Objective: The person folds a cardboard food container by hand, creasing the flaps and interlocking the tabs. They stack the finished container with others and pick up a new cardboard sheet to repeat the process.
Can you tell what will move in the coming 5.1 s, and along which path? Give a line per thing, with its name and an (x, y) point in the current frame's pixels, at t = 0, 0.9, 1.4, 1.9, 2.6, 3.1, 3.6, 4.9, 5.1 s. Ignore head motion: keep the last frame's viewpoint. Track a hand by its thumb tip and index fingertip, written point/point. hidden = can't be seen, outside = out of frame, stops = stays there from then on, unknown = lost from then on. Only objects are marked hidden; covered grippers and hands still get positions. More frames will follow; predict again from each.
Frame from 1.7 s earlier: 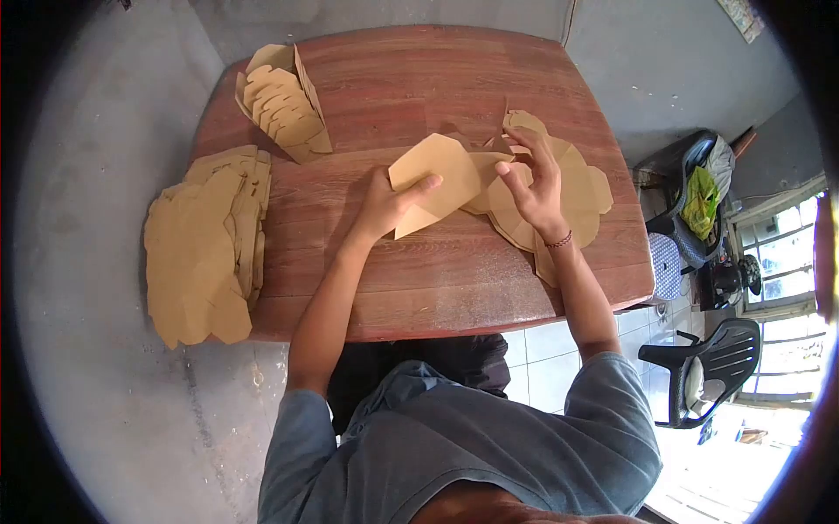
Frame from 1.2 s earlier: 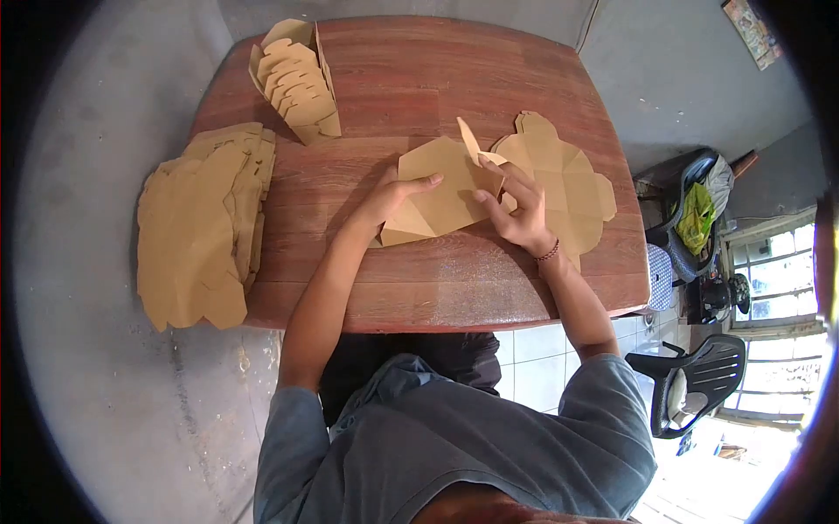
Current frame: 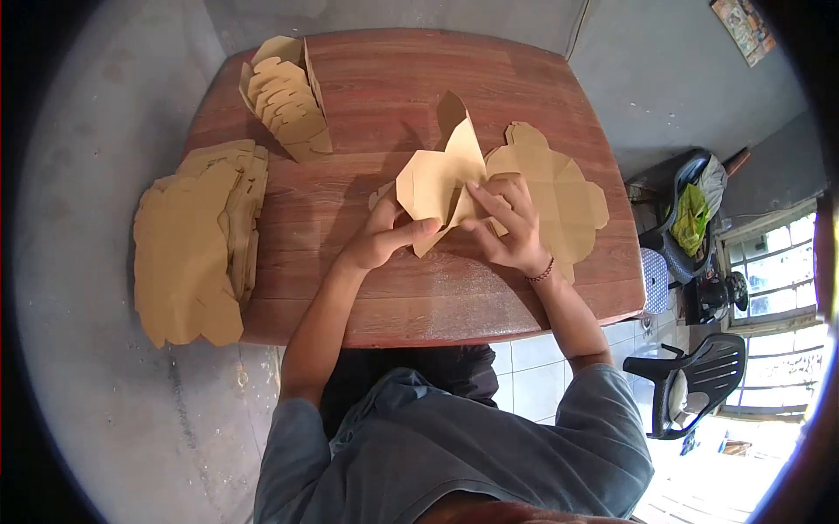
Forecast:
brown cardboard food container: (444, 181) (446, 191) (459, 177) (436, 190) (432, 198) (431, 191) (429, 188) (452, 196) (444, 205)
left hand: (434, 222)/(435, 177) (434, 207)/(442, 188) (458, 238)/(452, 204) (445, 219)/(435, 199) (436, 238)/(433, 218) (432, 235)/(428, 213) (436, 231)/(431, 214) (460, 232)/(469, 213) (425, 245)/(461, 203)
right hand: (465, 222)/(469, 186) (457, 245)/(458, 199) (452, 229)/(495, 167) (479, 197)/(474, 177) (468, 220)/(460, 195) (464, 217)/(468, 204) (457, 216)/(465, 200) (469, 219)/(497, 167) (474, 219)/(494, 161)

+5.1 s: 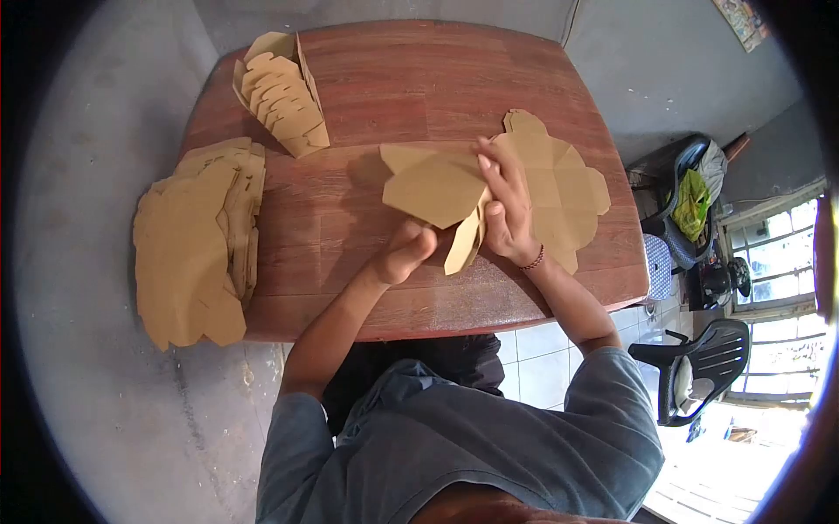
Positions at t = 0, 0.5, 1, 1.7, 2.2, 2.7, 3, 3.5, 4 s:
brown cardboard food container: (443, 194) (433, 183) (434, 189) (417, 175) (421, 177) (473, 174) (492, 165) (481, 167) (458, 168)
left hand: (426, 234)/(461, 191) (401, 217)/(450, 187) (409, 214)/(454, 185) (435, 202)/(441, 189) (429, 214)/(443, 191) (458, 247)/(454, 204) (440, 208)/(410, 159) (457, 230)/(390, 128) (459, 225)/(405, 138)
right hand: (474, 207)/(492, 147) (466, 196)/(477, 144) (491, 186)/(482, 157) (458, 201)/(479, 145) (483, 202)/(487, 165) (545, 179)/(496, 151) (522, 207)/(509, 154) (464, 210)/(470, 178) (482, 199)/(501, 155)

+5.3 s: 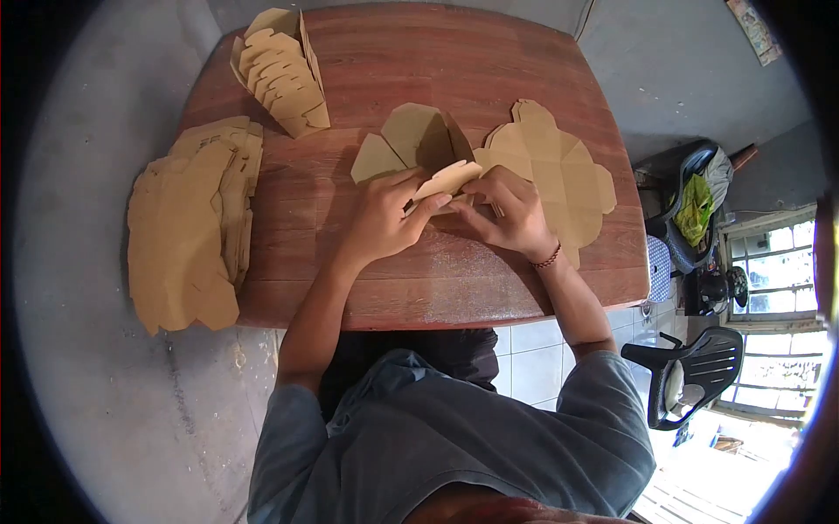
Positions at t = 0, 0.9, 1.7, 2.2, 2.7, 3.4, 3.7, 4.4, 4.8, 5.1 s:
brown cardboard food container: (422, 157) (416, 154) (455, 145) (457, 154) (461, 157) (473, 159) (472, 162) (472, 168) (478, 154) (467, 157)
left hand: (447, 198)/(440, 191) (441, 189)/(432, 183) (447, 202)/(462, 185) (460, 193)/(391, 120) (445, 182)/(391, 123) (451, 191)/(454, 144) (447, 189)/(451, 154) (443, 191)/(458, 158) (464, 206)/(471, 155) (450, 205)/(459, 155)
right hand: (458, 208)/(471, 191) (463, 197)/(474, 168) (461, 205)/(463, 191) (477, 177)/(466, 183) (468, 181)/(463, 173) (471, 183)/(471, 196) (469, 188)/(470, 198) (466, 199)/(464, 203) (470, 190)/(469, 195) (472, 200)/(473, 199)

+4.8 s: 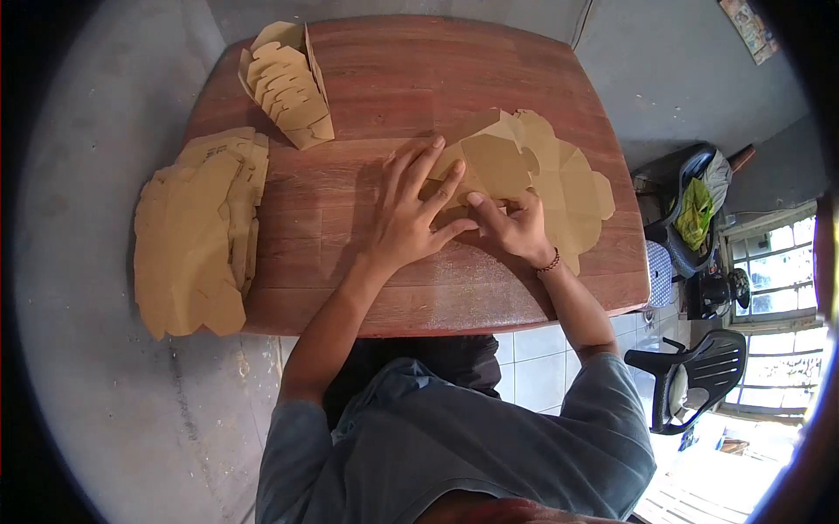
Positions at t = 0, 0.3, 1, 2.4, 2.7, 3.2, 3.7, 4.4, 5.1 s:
brown cardboard food container: (477, 164) (467, 167) (492, 207) (470, 207) (466, 208) (472, 200) (473, 202) (447, 144) (400, 140)
left hand: (465, 214)/(471, 165) (451, 213)/(459, 166) (465, 243)/(489, 212) (405, 177)/(451, 169) (399, 176)/(439, 164) (462, 240)/(410, 152) (479, 259)/(446, 158) (445, 195)/(385, 128) (440, 190)/(369, 158)
right hand: (471, 198)/(470, 204) (473, 209)/(474, 208) (515, 204)/(493, 190) (444, 253)/(433, 224) (440, 256)/(428, 227) (476, 213)/(463, 192) (491, 189)/(465, 189) (550, 170)/(524, 154) (517, 181)/(524, 170)

